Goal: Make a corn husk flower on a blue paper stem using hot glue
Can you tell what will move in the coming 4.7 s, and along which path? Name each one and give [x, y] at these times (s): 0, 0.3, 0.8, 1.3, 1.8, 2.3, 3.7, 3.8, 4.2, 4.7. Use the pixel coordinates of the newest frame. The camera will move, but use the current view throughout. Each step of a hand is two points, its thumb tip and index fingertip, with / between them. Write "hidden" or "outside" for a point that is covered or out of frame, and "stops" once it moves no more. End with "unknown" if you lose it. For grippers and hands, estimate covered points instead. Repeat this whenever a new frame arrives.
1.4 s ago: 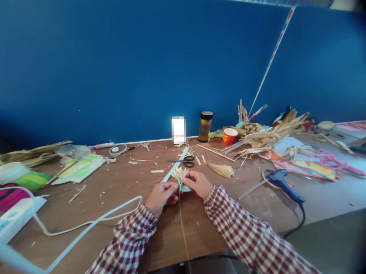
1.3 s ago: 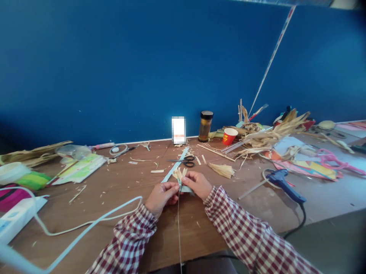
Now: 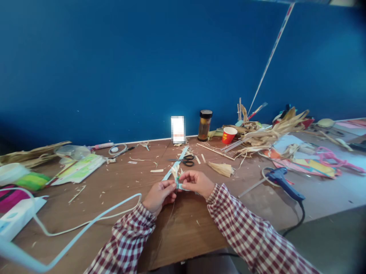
corn husk flower on wire stem with blue paper wrap: [177, 177] [177, 178] [177, 178] [181, 183] [181, 183] [182, 183] [182, 166] stops
left hand: [179, 185]/[179, 184] [179, 184]/[179, 184] [179, 184]/[179, 184] [179, 191]/[178, 189] [178, 189]/[179, 190] [180, 196]/[178, 198] [185, 176]/[183, 179] [185, 177]/[182, 178] [182, 169]/[180, 172] [180, 170]/[179, 172]
right hand: [181, 187]/[180, 181] [183, 185]/[181, 179] [184, 185]/[181, 179] [188, 193]/[186, 186] [196, 197]/[188, 194] [197, 199]/[192, 199] [181, 174]/[180, 177] stops

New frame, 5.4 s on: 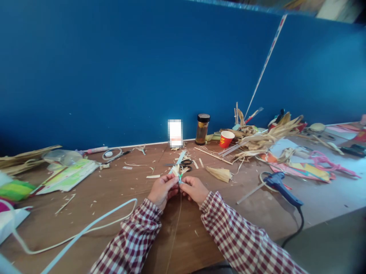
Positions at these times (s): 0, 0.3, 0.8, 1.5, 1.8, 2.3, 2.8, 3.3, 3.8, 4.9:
left hand: [179, 177]/[176, 177] [179, 177]/[175, 177] [181, 177]/[175, 178] [179, 177]/[171, 172] [180, 176]/[171, 170] [183, 179]/[173, 171] [176, 176]/[166, 169] [182, 181]/[179, 182] stops
right hand: [179, 185]/[180, 188] [179, 186]/[180, 190] [180, 187]/[180, 190] [179, 186]/[179, 190] [179, 184]/[179, 189] [183, 181]/[180, 186] [181, 180]/[177, 184] [181, 181]/[180, 182] [181, 181]/[180, 184] [181, 181]/[178, 181]

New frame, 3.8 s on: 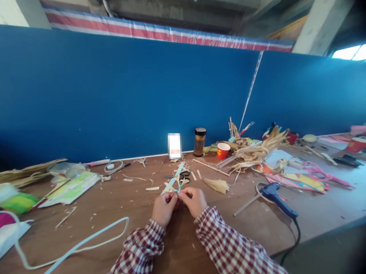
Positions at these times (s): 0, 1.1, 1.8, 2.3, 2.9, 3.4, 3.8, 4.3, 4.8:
corn husk flower on wire stem with blue paper wrap: [179, 186] [177, 187] [176, 186] [179, 194] [179, 200] stops
left hand: [181, 195]/[179, 199] [180, 194]/[179, 196] [178, 195]/[179, 195] [182, 201]/[178, 202] [177, 220]/[182, 211] [178, 220]/[182, 210] [180, 218]/[182, 212] [179, 219]/[181, 215] [179, 219]/[180, 215]
right hand: [180, 193]/[178, 196] [180, 192]/[177, 192] [181, 192]/[178, 192] [184, 199]/[182, 199] [186, 205]/[182, 204] [194, 206]/[186, 209] [192, 212]/[187, 210] [197, 210]/[194, 206] [192, 218]/[188, 213]

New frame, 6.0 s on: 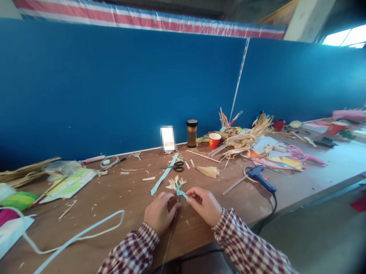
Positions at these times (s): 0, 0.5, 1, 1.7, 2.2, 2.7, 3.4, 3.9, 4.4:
corn husk flower on wire stem with blue paper wrap: [177, 187] [178, 187] [183, 185] [176, 183] [167, 165] [164, 165] [165, 169] [164, 169] [158, 169]
left hand: [178, 204]/[175, 199] [179, 201]/[181, 199] [179, 197]/[178, 196] [176, 190]/[174, 190] [168, 172]/[166, 172] [167, 170]/[164, 171] [168, 175]/[166, 176] [166, 175]/[166, 176] unknown
right hand: [189, 200]/[186, 197] [191, 203]/[187, 203] [204, 201]/[201, 201] [206, 197]/[203, 195] [169, 170]/[168, 175] [166, 168]/[166, 171] [168, 174]/[168, 175] [168, 174]/[167, 174] [163, 178]/[161, 179]

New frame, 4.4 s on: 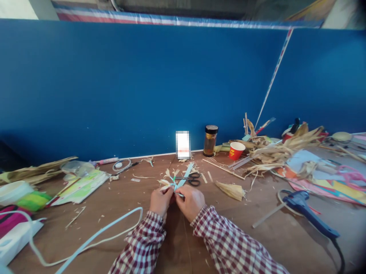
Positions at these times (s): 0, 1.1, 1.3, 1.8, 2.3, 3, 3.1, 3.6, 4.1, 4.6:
corn husk flower on wire stem with blue paper wrap: [172, 182] [179, 182] [180, 183] [183, 179] [183, 181] [182, 183] [182, 181] [183, 179] [183, 180] [184, 182]
right hand: [177, 194]/[175, 194] [180, 183]/[181, 190] [180, 186]/[183, 191] [182, 183]/[184, 189] [182, 183]/[185, 189] [182, 186]/[184, 189] [182, 186]/[184, 188] [184, 185]/[182, 187] [185, 187]/[185, 190] [186, 190]/[184, 191]

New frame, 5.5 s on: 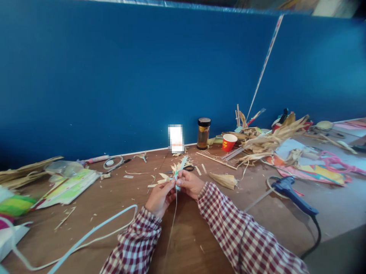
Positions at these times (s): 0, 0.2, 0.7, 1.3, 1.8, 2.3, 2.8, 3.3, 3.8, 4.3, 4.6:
corn husk flower on wire stem with blue paper wrap: [174, 175] [173, 175] [173, 177] [172, 180] [172, 181] [173, 183] [172, 183] [170, 182] stops
left hand: [177, 180]/[176, 182] [176, 181]/[175, 182] [177, 183]/[175, 179] [180, 185]/[178, 185] [179, 186]/[178, 185] [180, 188]/[179, 187] [178, 187]/[176, 185] [178, 185]/[174, 185] [177, 183]/[173, 183] stops
right hand: [178, 182]/[181, 178] [175, 182]/[182, 178] [176, 182]/[183, 179] [179, 189]/[180, 183] [179, 188]/[182, 183] [181, 189]/[182, 189] [180, 188]/[181, 190] [177, 185]/[178, 187] [177, 186]/[176, 188] [174, 192]/[172, 190] [173, 194]/[172, 196]

